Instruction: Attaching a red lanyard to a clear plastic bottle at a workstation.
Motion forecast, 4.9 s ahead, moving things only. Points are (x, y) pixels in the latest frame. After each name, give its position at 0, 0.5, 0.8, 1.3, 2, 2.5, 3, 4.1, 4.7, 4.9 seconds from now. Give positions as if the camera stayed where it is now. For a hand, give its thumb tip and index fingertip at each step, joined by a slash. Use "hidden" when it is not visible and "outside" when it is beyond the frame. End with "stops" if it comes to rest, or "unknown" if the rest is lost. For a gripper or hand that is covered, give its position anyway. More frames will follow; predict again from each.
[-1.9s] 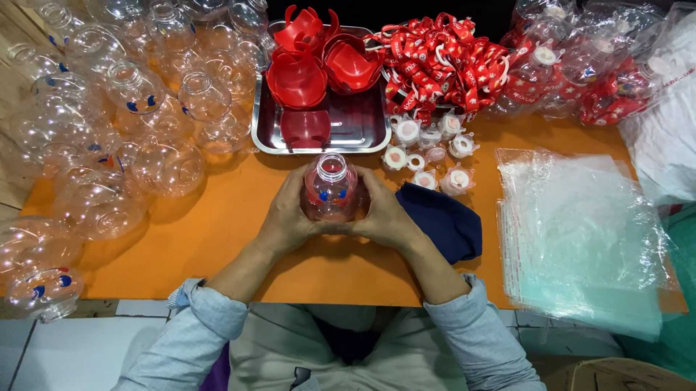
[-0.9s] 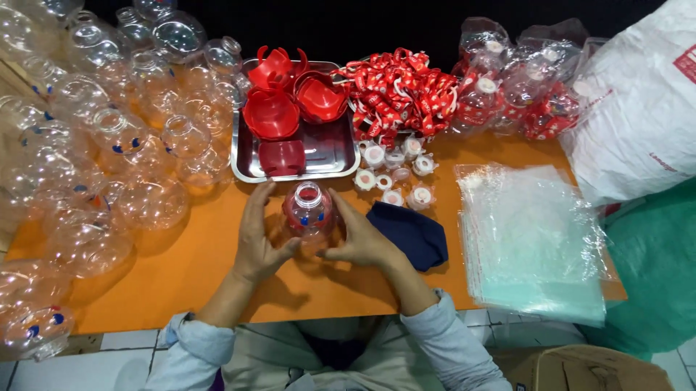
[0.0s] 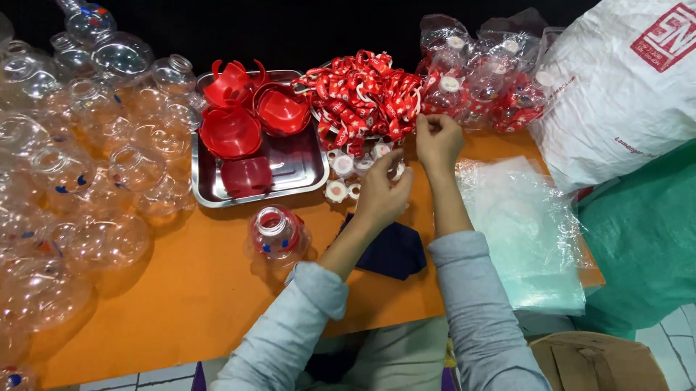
red printed lanyard with white ring: hidden (412, 111) (431, 111) (420, 218) (344, 286) (339, 299) (298, 292) (302, 269) (285, 270) (296, 272)
left hand: (410, 169)/(403, 152) (402, 125)/(405, 128) (387, 112)/(396, 123) (417, 130)/(424, 135) (329, 316)/(306, 259) (302, 291)/(316, 289) (263, 280)/(245, 267) (191, 272)/(212, 264) (263, 295)/(239, 258) (299, 263)/(297, 247)
right hand: (418, 117)/(422, 120) (412, 109)/(411, 111) (460, 109)/(451, 109) (485, 248)/(488, 264) (378, 273)/(368, 259) (354, 279)/(350, 286) (337, 239)/(337, 238) (410, 186)/(388, 195) (319, 242)/(318, 230) (298, 285)/(296, 243)

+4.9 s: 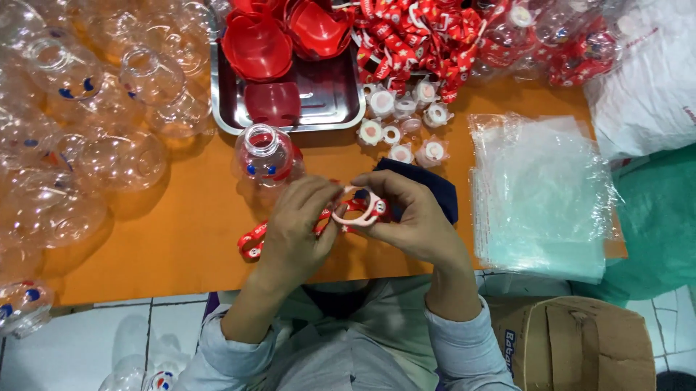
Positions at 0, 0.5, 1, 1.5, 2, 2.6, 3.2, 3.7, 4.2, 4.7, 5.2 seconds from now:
red printed lanyard with white ring: (343, 215) (349, 209) (346, 224) (381, 206) (337, 216) (338, 208) (355, 209) (362, 211) stops
left hand: (344, 206)/(343, 188) (339, 202)/(329, 213) (358, 183)/(358, 193) (330, 213)/(343, 197) (220, 252)/(215, 261) (306, 200)/(314, 168) (339, 233)/(326, 222) (370, 248)/(363, 194) (366, 227)/(370, 204) (358, 232)/(358, 209) (345, 221)/(345, 197)
right hand: (346, 230)/(346, 184) (398, 188)/(388, 177) (358, 217)/(351, 175) (445, 163)/(430, 152) (448, 168)/(437, 151) (380, 186)/(383, 163) (384, 206)/(372, 212) (369, 209)/(366, 206) (373, 199)/(370, 194) (362, 231)/(364, 213) (403, 208)/(403, 213)

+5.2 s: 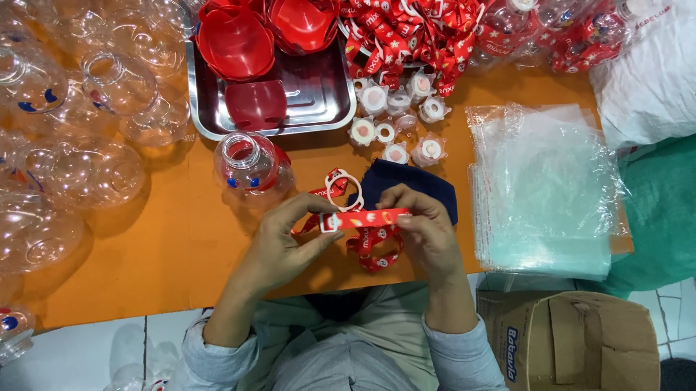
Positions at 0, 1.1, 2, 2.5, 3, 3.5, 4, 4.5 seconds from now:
red printed lanyard with white ring: (357, 223) (327, 239) (334, 212) (340, 204) (318, 209) (311, 222) (324, 218) (345, 201)
left hand: (337, 235)/(336, 210) (295, 265)/(301, 257) (231, 229)/(227, 229) (215, 231)/(204, 232) (173, 234)/(160, 215) (175, 231)/(169, 221) (270, 237)/(263, 199) (318, 209)/(307, 190)
right hand: (398, 219)/(399, 224) (347, 193)/(352, 194) (433, 157)/(419, 160) (479, 149)/(465, 150) (449, 157)/(436, 158) (428, 170)/(412, 158) (365, 185)/(377, 160) (336, 233)/(335, 227)

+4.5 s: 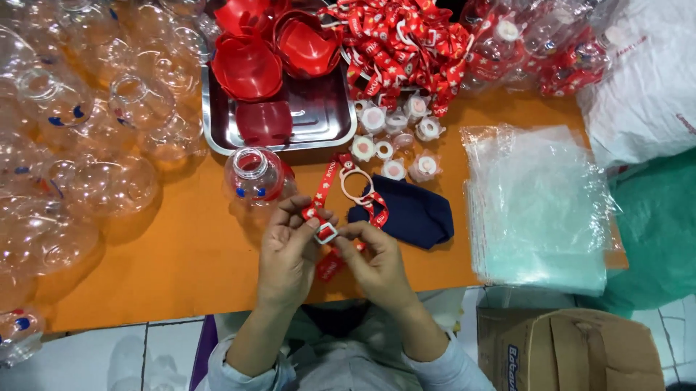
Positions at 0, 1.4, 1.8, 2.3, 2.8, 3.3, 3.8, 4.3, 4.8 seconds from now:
red printed lanyard with white ring: (344, 212) (354, 226) (353, 229) (352, 228) (352, 228) (352, 229) (357, 234) (341, 233) (316, 245)
left hand: (318, 219)/(309, 201) (363, 257)/(363, 231) (353, 256)/(356, 238) (349, 255)/(353, 237) (344, 254)/(349, 234) (344, 252)/(349, 234) (324, 252)/(328, 234) (303, 268)/(318, 241) (249, 285)/(258, 267)
right hand: (335, 242)/(334, 236) (366, 230)/(362, 225) (359, 244)/(360, 240) (365, 238)/(364, 241) (356, 250)/(353, 234) (365, 246)/(365, 246) (418, 265)/(416, 272) (354, 197)/(364, 181) (371, 197)/(374, 199)

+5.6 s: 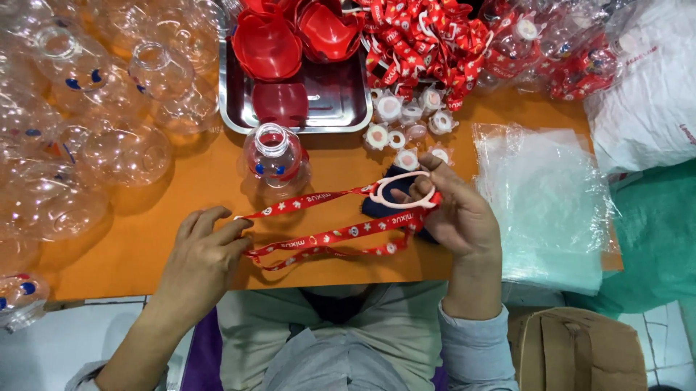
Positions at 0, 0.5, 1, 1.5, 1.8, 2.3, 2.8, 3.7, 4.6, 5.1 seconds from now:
red printed lanyard with white ring: (337, 226) (332, 224) (332, 222) (328, 226) (330, 224) (350, 228) (353, 239) (352, 239) (364, 254) (343, 250)
left hand: (242, 244)/(247, 245) (252, 247)/(251, 238) (235, 248)/(245, 239) (225, 245)/(235, 234) (276, 253)/(273, 227) (354, 241)/(366, 195) (343, 233)/(365, 191) (367, 266)/(366, 237) (358, 260)/(368, 259) (364, 234)/(372, 244)
right hand: (433, 175)/(422, 159) (411, 172)/(395, 150) (445, 176)/(418, 145) (409, 193)/(400, 169) (404, 195)/(384, 164) (374, 221)/(360, 185) (377, 228)/(356, 223) (374, 232)/(368, 239) (357, 233)/(359, 244) (365, 239)/(365, 251)

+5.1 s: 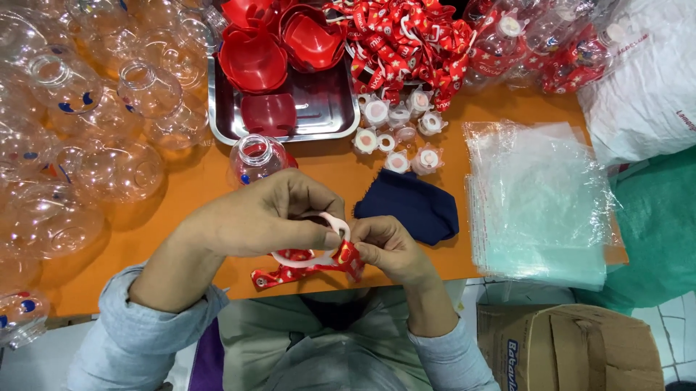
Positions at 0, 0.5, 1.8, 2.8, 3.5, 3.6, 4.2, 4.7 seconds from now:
red printed lanyard with white ring: (324, 258) (330, 252) (377, 232) (301, 239) (293, 234) (291, 236) (352, 237) (364, 241)
left hand: (339, 243)/(348, 252) (345, 230)/(358, 239) (304, 244)/(308, 236) (248, 232)/(262, 238) (274, 215)/(282, 194) (284, 201)/(283, 184) (357, 259)/(377, 140) (368, 266)/(396, 138)
right hand: (349, 246)/(350, 258) (353, 245)/(350, 253) (479, 226)/(458, 224) (321, 273)/(330, 261) (290, 309)/(280, 290) (296, 310)/(287, 295) (366, 263)/(379, 215) (384, 248)/(370, 238)

